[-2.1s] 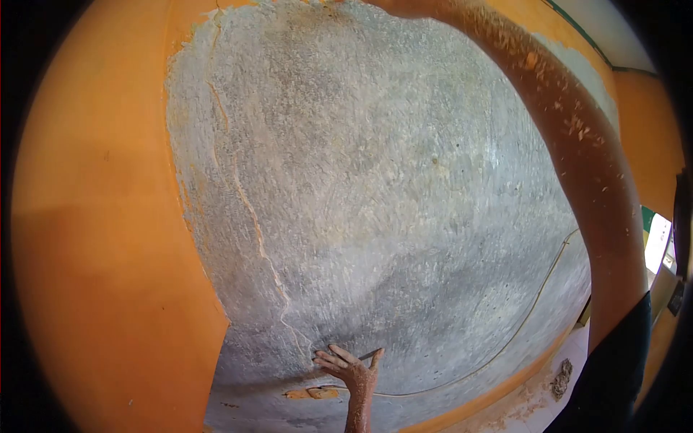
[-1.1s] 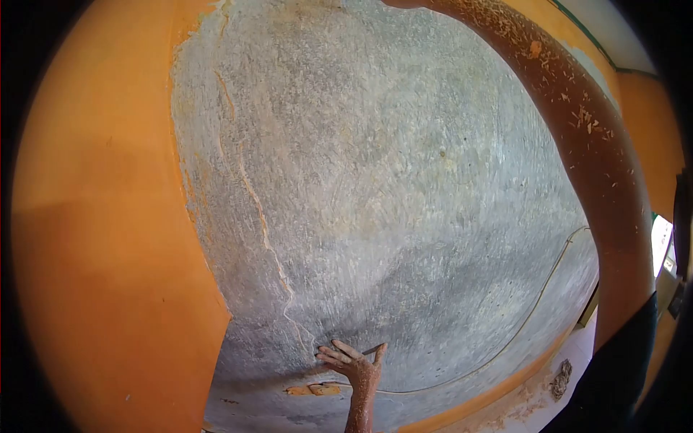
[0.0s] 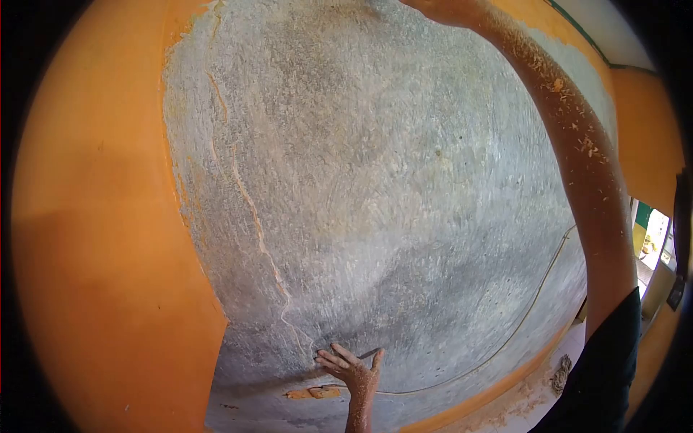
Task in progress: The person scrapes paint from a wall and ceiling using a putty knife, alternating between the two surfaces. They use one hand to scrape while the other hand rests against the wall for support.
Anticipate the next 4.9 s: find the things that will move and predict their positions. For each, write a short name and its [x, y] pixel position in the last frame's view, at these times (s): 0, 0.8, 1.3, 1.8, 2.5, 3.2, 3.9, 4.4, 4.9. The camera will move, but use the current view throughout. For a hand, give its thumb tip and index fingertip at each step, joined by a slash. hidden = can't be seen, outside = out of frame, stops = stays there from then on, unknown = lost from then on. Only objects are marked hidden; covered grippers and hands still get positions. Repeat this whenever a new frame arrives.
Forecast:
right hand: outside/[431, 7] outside unknown

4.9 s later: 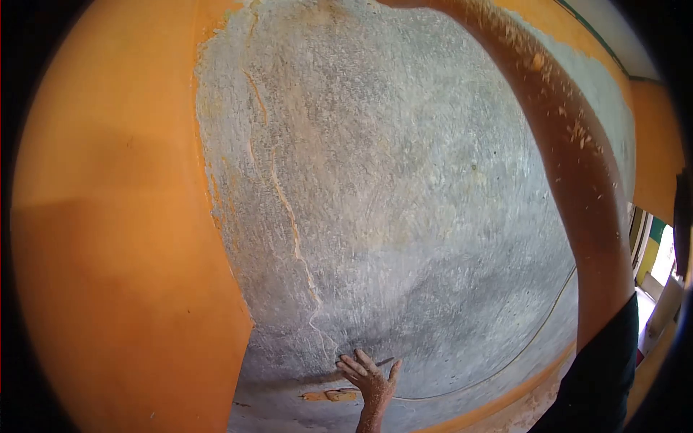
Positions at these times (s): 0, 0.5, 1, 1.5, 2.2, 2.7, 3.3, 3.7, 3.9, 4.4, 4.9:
putty knife with yellow-green handle: hidden hidden [354, 71] [357, 59] [351, 3] outside outside [404, 1] outside outside outside
left hand: [398, 364]/[356, 350] [396, 366]/[356, 352] [376, 225]/[332, 188] [381, 117]/[344, 80] [360, 6]/outside outside outside [414, 1]/outside outside [440, 11]/outside [410, 1]/outside
right hand: outside outside [340, 78]/[335, 107] [343, 69]/[332, 96] [474, 274]/[479, 252] unknown

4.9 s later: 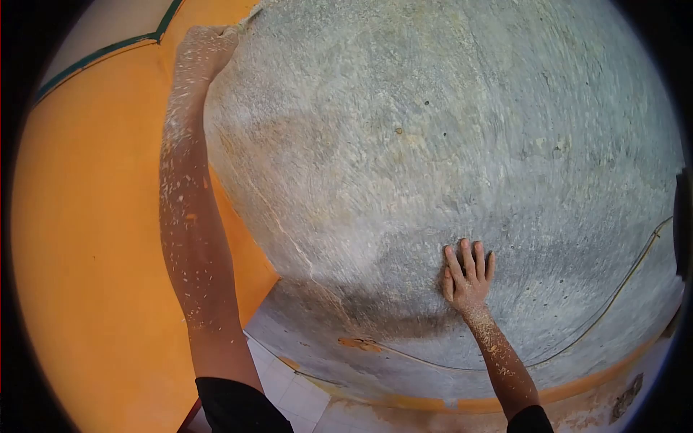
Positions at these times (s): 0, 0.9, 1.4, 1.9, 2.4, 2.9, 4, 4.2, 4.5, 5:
putty knife with yellow-green handle: [241, 24] [256, 10] outside outside outside outside [252, 9] [249, 14] [230, 28] [222, 42]
left hand: [238, 26]/[226, 33] [253, 18]/[240, 21] outside/[241, 0] outside outside outside [243, 9]/[233, 11] [233, 12]/[226, 17] [226, 30]/[218, 39] [216, 52]/[212, 56]

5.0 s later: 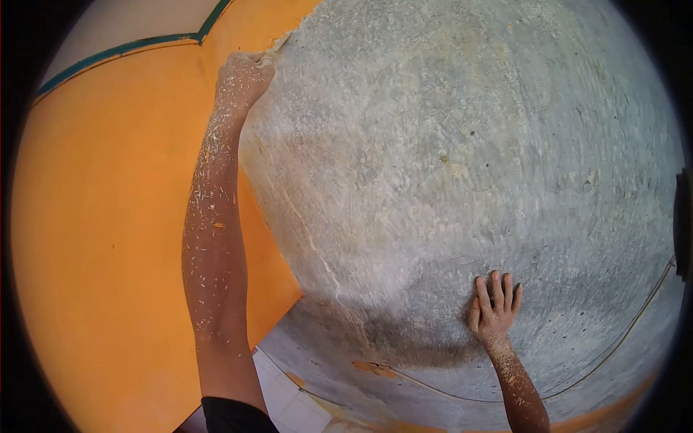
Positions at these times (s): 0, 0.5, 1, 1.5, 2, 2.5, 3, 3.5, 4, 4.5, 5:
putty knife with yellow-green handle: [272, 50] [274, 49] [283, 61] [310, 25] [331, 12] [325, 1] outside outside outside outside outside
left hand: [266, 59]/[261, 63] [269, 53]/[263, 55] [282, 62]/[276, 63] [306, 35]/[291, 44] [319, 7]/[299, 12] [321, 12]/[305, 10] outside outside outside outside outside

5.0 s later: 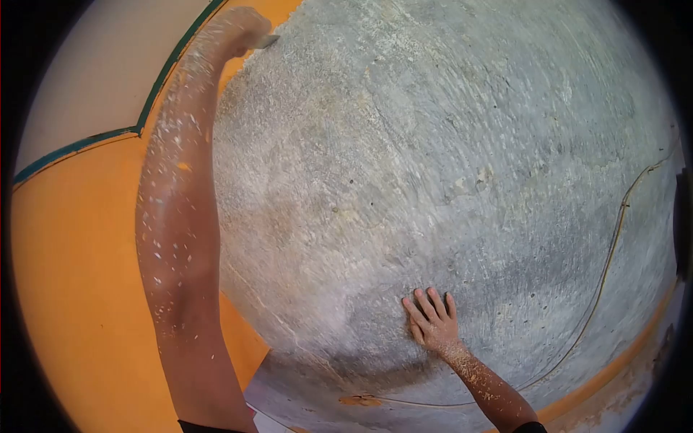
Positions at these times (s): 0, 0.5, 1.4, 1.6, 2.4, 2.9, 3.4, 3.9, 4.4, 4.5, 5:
putty knife with yellow-green handle: [263, 41] [260, 45] [255, 50] [258, 46] [228, 81] [182, 152] [186, 153] [180, 161] [176, 163] [177, 161] [174, 171]
left hand: [262, 31]/[247, 43] [257, 30]/[243, 39] [249, 50]/[230, 48] [256, 44]/[236, 45] [220, 84]/[207, 93] [180, 156]/[179, 162] [180, 158]/[175, 167] [174, 164]/[171, 167] [172, 162]/[168, 169] [171, 167]/[167, 175] [168, 172]/[166, 174]

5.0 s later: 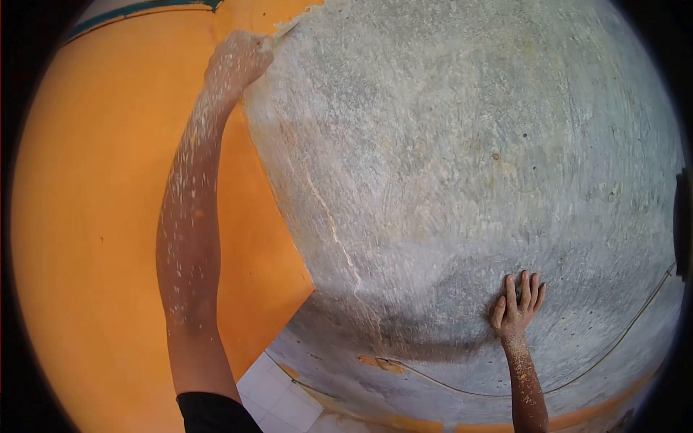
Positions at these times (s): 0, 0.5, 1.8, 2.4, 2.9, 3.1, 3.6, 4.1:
putty knife with yellow-green handle: [272, 40] [272, 38] [259, 47] [252, 54] [251, 64] [251, 52] [277, 73] [316, 195]
left hand: [265, 38]/[255, 42] [268, 35]/[255, 42] [257, 47]/[250, 51] [250, 58]/[241, 62] [248, 64]/[239, 66] [252, 57]/[248, 56] [286, 61]/[278, 54] [318, 206]/[307, 186]

